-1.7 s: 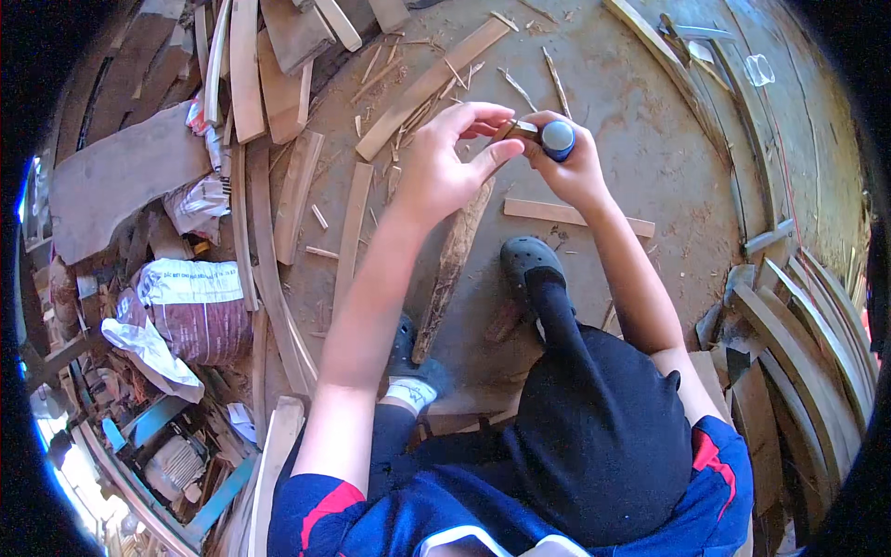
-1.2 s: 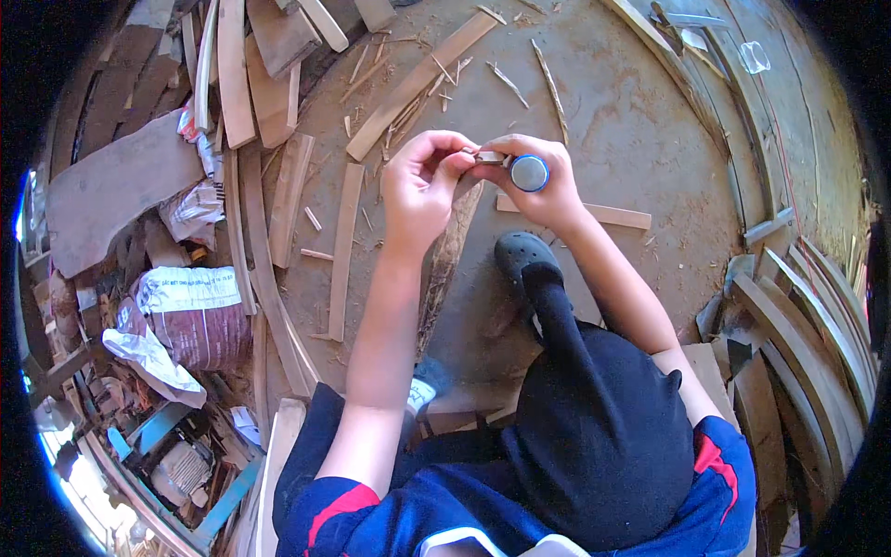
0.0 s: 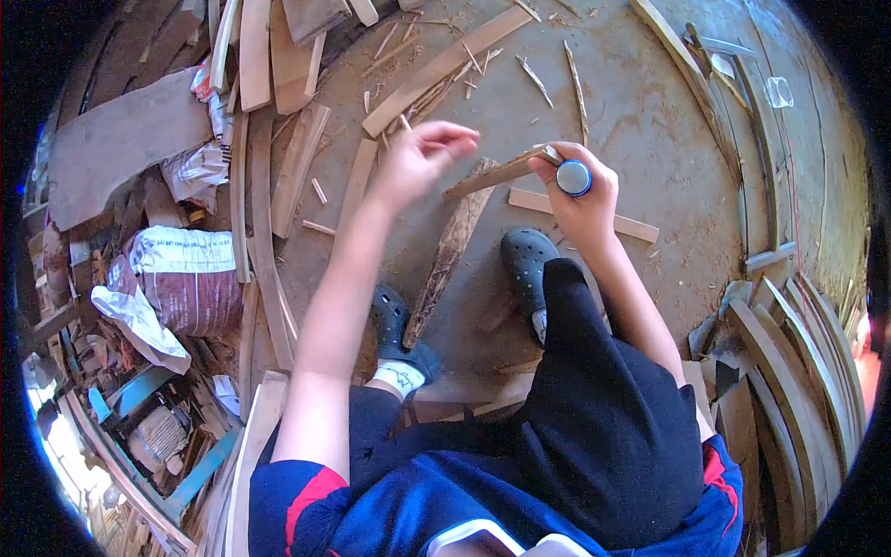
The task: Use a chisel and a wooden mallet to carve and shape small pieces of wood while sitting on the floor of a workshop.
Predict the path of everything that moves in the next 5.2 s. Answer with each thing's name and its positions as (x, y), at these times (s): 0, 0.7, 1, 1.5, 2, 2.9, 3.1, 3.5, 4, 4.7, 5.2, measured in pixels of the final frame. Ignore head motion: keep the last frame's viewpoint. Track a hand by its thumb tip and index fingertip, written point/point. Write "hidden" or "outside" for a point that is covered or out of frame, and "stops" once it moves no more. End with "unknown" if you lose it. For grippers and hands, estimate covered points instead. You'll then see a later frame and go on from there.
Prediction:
blue-handled chisel: (572, 177) (577, 180) (620, 175) (640, 161) (633, 173) (569, 156) (547, 129) (526, 158) (375, 189) (345, 128) (325, 114)
thick rough wooden club (mallet): (450, 251) (450, 251) (450, 251) (450, 251) (419, 198) (407, 208) stops
thin curved wood strip: (498, 171) (500, 171) (530, 157) (537, 113) (542, 96) (533, 110) (531, 114) (524, 124) (510, 126) (502, 132) (487, 144)
left hand: (470, 147)/(471, 137) (447, 131)/(454, 139) (417, 141)/(384, 124) (439, 182)/(414, 167) (432, 193)/(397, 180) (587, 175)/(573, 131) (564, 152)/(553, 109) (548, 186)/(542, 133) (296, 237)/(288, 147) (187, 146)/(246, 119) (131, 146)/(248, 83)
right hand: (542, 168)/(545, 151) (535, 170)/(546, 154) (607, 142)/(609, 140) (646, 124)/(646, 120) (668, 129)/(658, 136) (528, 160)/(547, 134) (555, 159)/(552, 116) (538, 138)/(530, 130) (558, 120)/(548, 99) (530, 131)/(512, 100) (522, 134)/(517, 116)

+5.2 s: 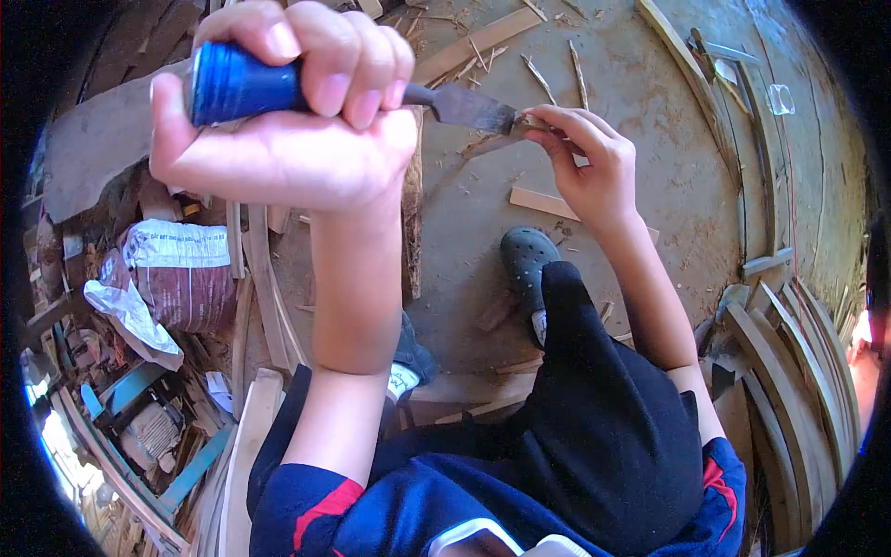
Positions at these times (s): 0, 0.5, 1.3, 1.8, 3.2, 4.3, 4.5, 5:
blue-handled chisel: (355, 95) (402, 64) (508, 60) (523, 42) (455, 46) (526, 64) (466, 53) (539, 83)
thin curved wood strip: (501, 141) (516, 138) (549, 134) (544, 129) (546, 135) (553, 140) (552, 148) (565, 142)
left hand: (137, 118)/(274, 54) (215, 68)/(349, 63) (360, 9)/(526, 56) outside/(552, 41) outside/(500, 31) (482, 4)/(548, 59) (332, 13)/(502, 42) (502, 31)/(566, 81)
right hand: (537, 133)/(533, 114) (539, 144)/(532, 125) (571, 135)/(569, 114) (561, 132)/(557, 110) (586, 124)/(582, 103) (577, 142)/(578, 122) (591, 141)/(591, 122) (580, 146)/(580, 127)

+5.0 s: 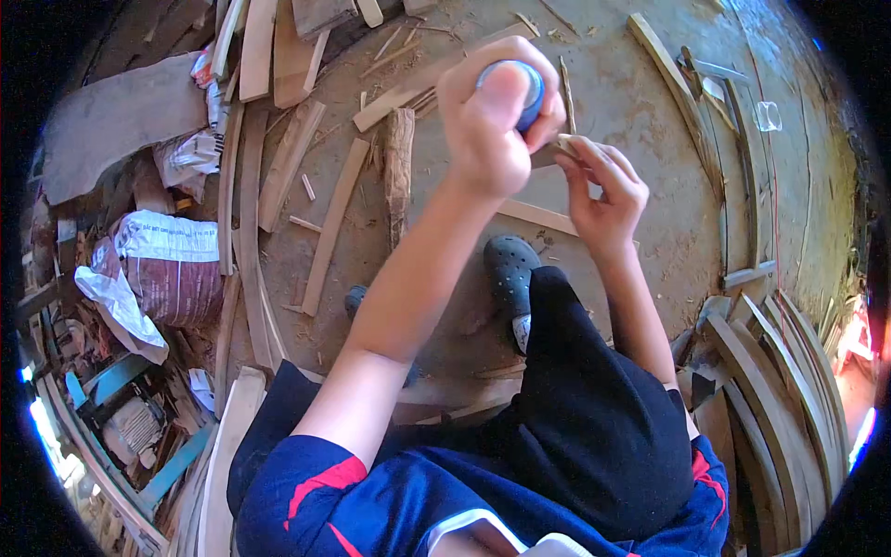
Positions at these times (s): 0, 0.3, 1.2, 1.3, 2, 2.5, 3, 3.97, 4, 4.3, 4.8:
blue-handled chisel: (521, 97) (523, 93) (442, 101) (524, 104) (533, 110) (435, 124) (521, 103) (438, 169) (447, 171) (478, 165) (484, 163)
thin curved wood strip: (548, 153) (542, 155) (532, 157) (543, 154) (564, 150) (536, 158) (532, 153) (471, 202) (473, 202) (484, 199) (485, 196)
left hand: (489, 51)/(547, 95) (493, 52)/(541, 101) (361, 78)/(503, 101) (509, 74)/(544, 107) (529, 87)/(558, 119) (337, 106)/(493, 121) (517, 67)/(536, 105) (422, 136)/(436, 158) (428, 139)/(442, 160) (471, 134)/(477, 156) (480, 135)/(486, 156)
right hand: (563, 158)/(563, 140) (561, 158)/(565, 142) (567, 154)/(568, 136) (560, 154)/(561, 138) (577, 149)/(581, 130) (569, 154)/(571, 138) (549, 148)/(553, 127) (529, 174)/(534, 159) (527, 177)/(530, 163) (520, 196)/(515, 190) (517, 195)/(515, 188)

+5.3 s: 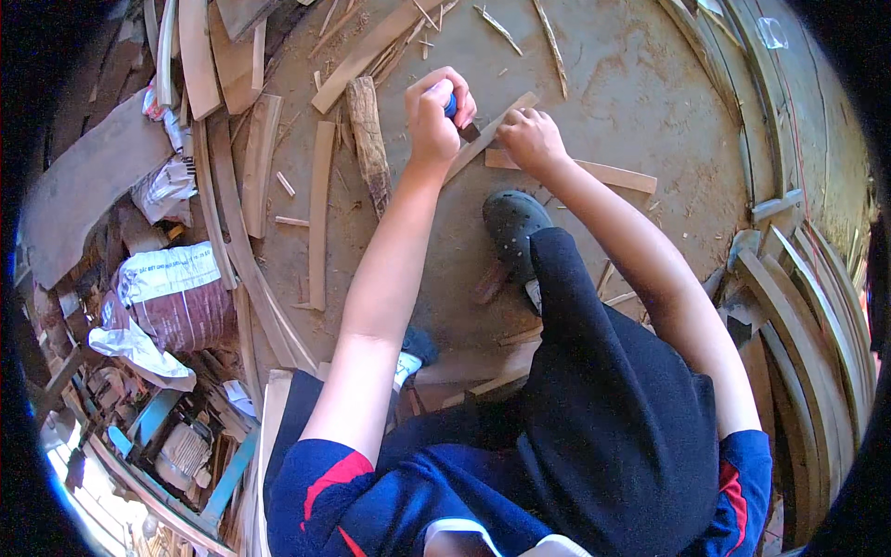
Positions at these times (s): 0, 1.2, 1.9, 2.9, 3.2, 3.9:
blue-handled chisel: (457, 114) (446, 110) (468, 104) (449, 105) (456, 95) (463, 86)
left hand: (444, 82)/(459, 105) (416, 69)/(436, 89) (459, 69)/(474, 93) (473, 112)/(462, 87) (475, 131)/(462, 93) (481, 114)/(467, 104)
right hand: (508, 140)/(505, 136) (512, 141)/(504, 133) (509, 138)/(504, 131) (423, 130)/(429, 112) (421, 113)/(434, 105) (418, 96)/(443, 100)

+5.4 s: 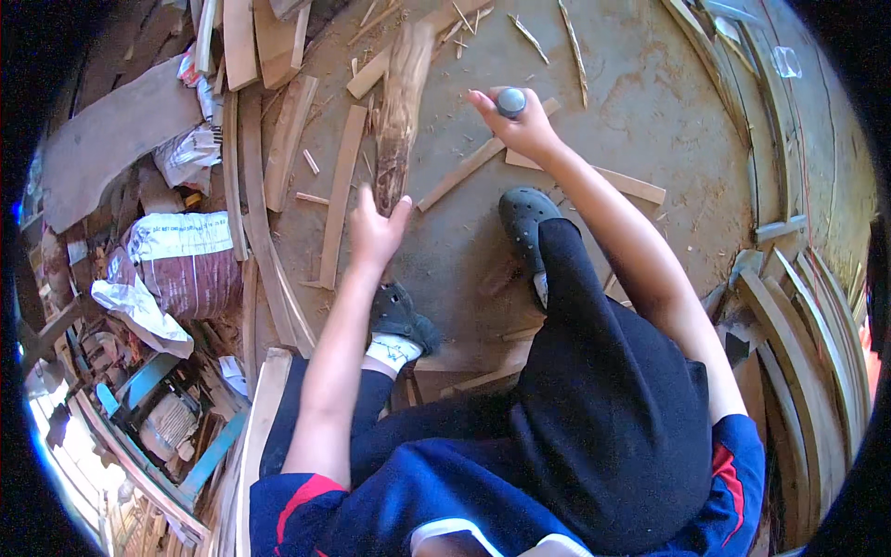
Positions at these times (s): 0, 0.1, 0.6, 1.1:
blue-handled chisel: (511, 104) (530, 107) hidden hidden
thick rough wooden club (mallet): (398, 125) (429, 113) (495, 146) (447, 172)
left hand: (407, 200)/(381, 193) (423, 198)/(391, 180) (430, 251)/(391, 199) (405, 256)/(372, 219)
right hand: (468, 98)/(490, 119) (491, 99)/(510, 121) (470, 96)/(486, 102) (454, 116)/(465, 113)

